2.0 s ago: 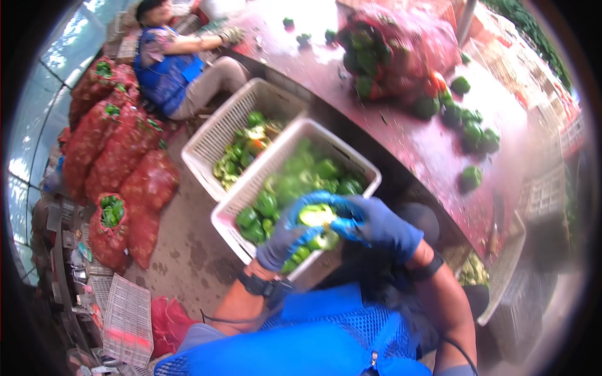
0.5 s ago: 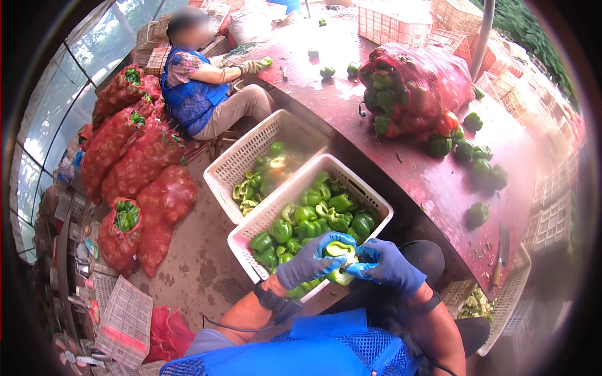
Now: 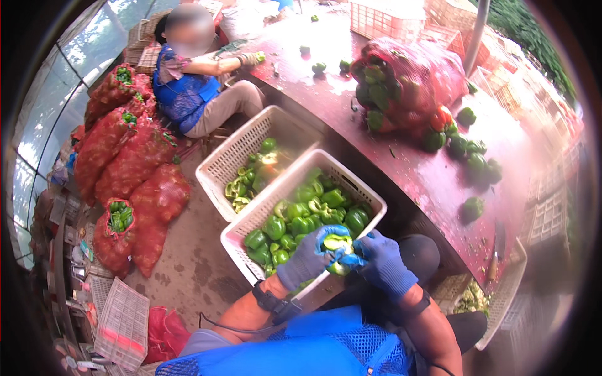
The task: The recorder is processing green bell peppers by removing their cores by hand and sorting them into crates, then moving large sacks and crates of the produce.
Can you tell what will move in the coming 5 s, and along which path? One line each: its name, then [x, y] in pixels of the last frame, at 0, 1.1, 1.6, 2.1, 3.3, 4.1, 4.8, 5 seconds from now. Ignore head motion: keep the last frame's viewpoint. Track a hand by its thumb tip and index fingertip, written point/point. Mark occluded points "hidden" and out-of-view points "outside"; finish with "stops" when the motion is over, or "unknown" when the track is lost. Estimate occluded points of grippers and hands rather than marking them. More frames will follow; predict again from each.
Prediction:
cut green bell pepper: [338, 252] [304, 207] [382, 260] [392, 281] [397, 298] hidden hidden hidden
pale pepper core: [346, 245] [517, 226] hidden hidden hidden hidden hidden hidden
left hand: [343, 254]/[344, 236] [300, 201]/[310, 185] [387, 257]/[393, 238] [396, 282]/[398, 265] [401, 293]/[409, 278] [314, 212]/[303, 193] [446, 259]/[445, 243] [440, 263]/[437, 249]
right hand: [346, 259]/[358, 254] [510, 230]/[515, 240] [456, 268]/[469, 251] [395, 293]/[403, 267] [421, 296]/[422, 278] [513, 267]/[518, 259] [450, 262]/[456, 250] [446, 265]/[451, 253]

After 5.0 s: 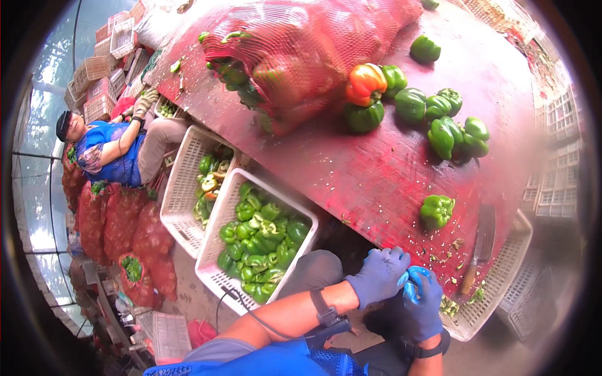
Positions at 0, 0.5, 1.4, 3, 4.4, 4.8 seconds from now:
wooden folding stool: [352, 328] [352, 328] [317, 360] hidden [276, 360] [276, 360]
left hand: [403, 277]/[402, 260] [332, 281]/[325, 263] outside outside [189, 366]/[193, 365] [200, 374]/[206, 373]
right hand: [408, 284]/[413, 273] [441, 308]/[443, 299] [479, 315]/[482, 303] [207, 318]/[215, 314] [147, 275]/[152, 274] [138, 271]/[141, 270]

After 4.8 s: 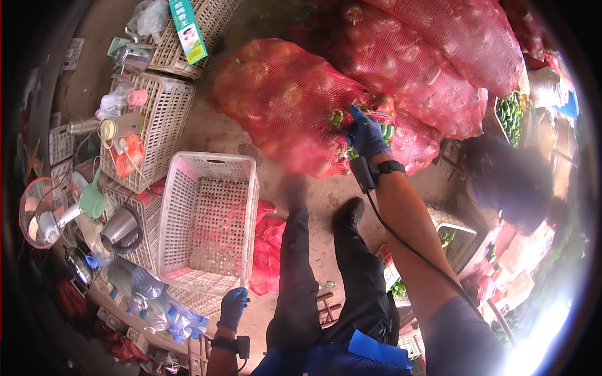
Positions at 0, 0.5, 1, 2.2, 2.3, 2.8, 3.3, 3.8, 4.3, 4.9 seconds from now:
open red mesh sack of peppers: [296, 108] [309, 110] [341, 160] [340, 195] [336, 195] [339, 196] [358, 194] [392, 227] [416, 260] [415, 282]
left hand: [243, 292]/[244, 290] [249, 291]/[249, 287] [259, 297]/[259, 295] [256, 144]/[249, 142] [242, 136]/[243, 141] [248, 139]/[248, 145] [264, 134]/[262, 127] [339, 126]/[329, 112] [468, 179]/[464, 172] [479, 258]/[481, 252]
right hand: [350, 110]/[352, 114] [323, 133]/[323, 128] [359, 224]/[363, 225] [419, 269]/[421, 268] [415, 268]/[417, 268] [406, 263]/[410, 261] [400, 272]/[399, 267] [410, 312]/[411, 304] [393, 344]/[394, 346] [351, 346]/[354, 347]

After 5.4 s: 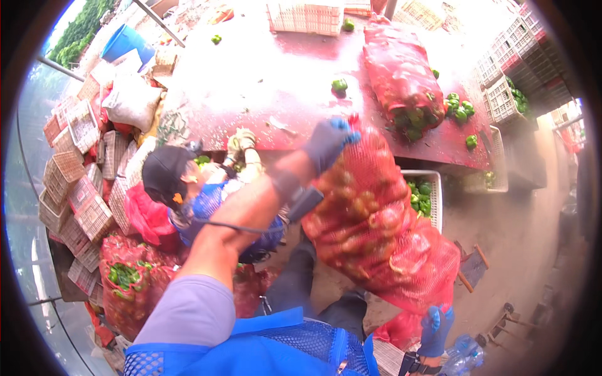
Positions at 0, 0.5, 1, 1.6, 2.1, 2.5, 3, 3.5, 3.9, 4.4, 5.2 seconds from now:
open red mesh sack of peppers: [372, 221] [259, 71] [226, 92] stops
full red mesh sack of peppers: [254, 287] [254, 287] [254, 287] [254, 287] [254, 287] [254, 287] [254, 287] [298, 314] [300, 308] [300, 319] [309, 328]
right hand: [434, 310]/[437, 313] [174, 131]/[185, 128] [323, 182]/[316, 176] [402, 262]/[402, 262] [333, 303]/[330, 292] [312, 292]/[313, 284] [278, 250]/[272, 249] [266, 254]/[265, 250] [269, 253]/[266, 251] [286, 271]/[286, 270] [346, 278]/[345, 277]

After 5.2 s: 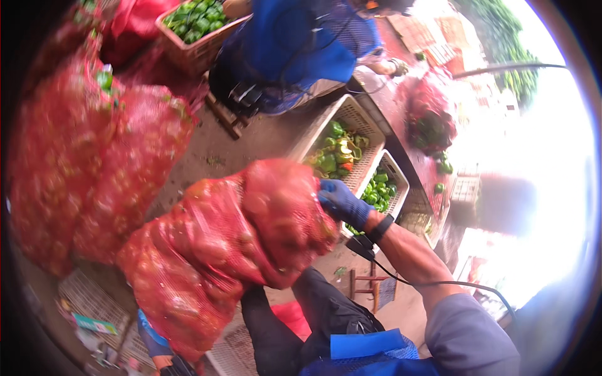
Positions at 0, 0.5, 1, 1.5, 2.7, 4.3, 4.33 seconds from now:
full red mesh sack of peppers: [230, 244] [292, 249] [331, 256] [328, 223] [373, 41] stops
left hand: [143, 310]/[149, 298] [169, 226]/[184, 233] [311, 183]/[298, 194] [357, 126]/[349, 128] [174, 250]/[165, 255] [141, 243]/[138, 248] [144, 245]/[141, 249]
right hand: [314, 198]/[311, 198] [395, 255]/[389, 251] [392, 317]/[387, 315] [376, 322]/[373, 320] [336, 299]/[331, 301] [326, 292]/[320, 296] [326, 294]/[320, 298]

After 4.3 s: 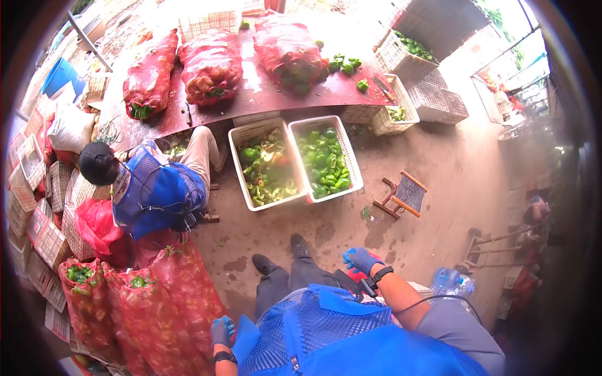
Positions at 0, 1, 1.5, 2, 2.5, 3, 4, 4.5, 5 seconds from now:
wooden folding stool: [404, 196] [404, 196] [404, 196] [404, 196] [404, 196] [404, 196] [404, 196] [395, 194] [380, 182]
left hand: [226, 316]/[227, 319] [217, 288]/[218, 291] [229, 276]/[229, 280] [286, 253]/[285, 258] [323, 209]/[320, 218] [372, 188]/[361, 191] [411, 122]/[408, 126] [381, 116]/[377, 117] [380, 110]/[378, 109]
right hand: [343, 255]/[344, 259] [359, 273]/[356, 279] [369, 282]/[366, 287] [413, 250]/[410, 256] [412, 245]/[412, 252] [431, 207]/[434, 211] [445, 149]/[443, 152] [420, 212]/[416, 213] [378, 194]/[370, 197]

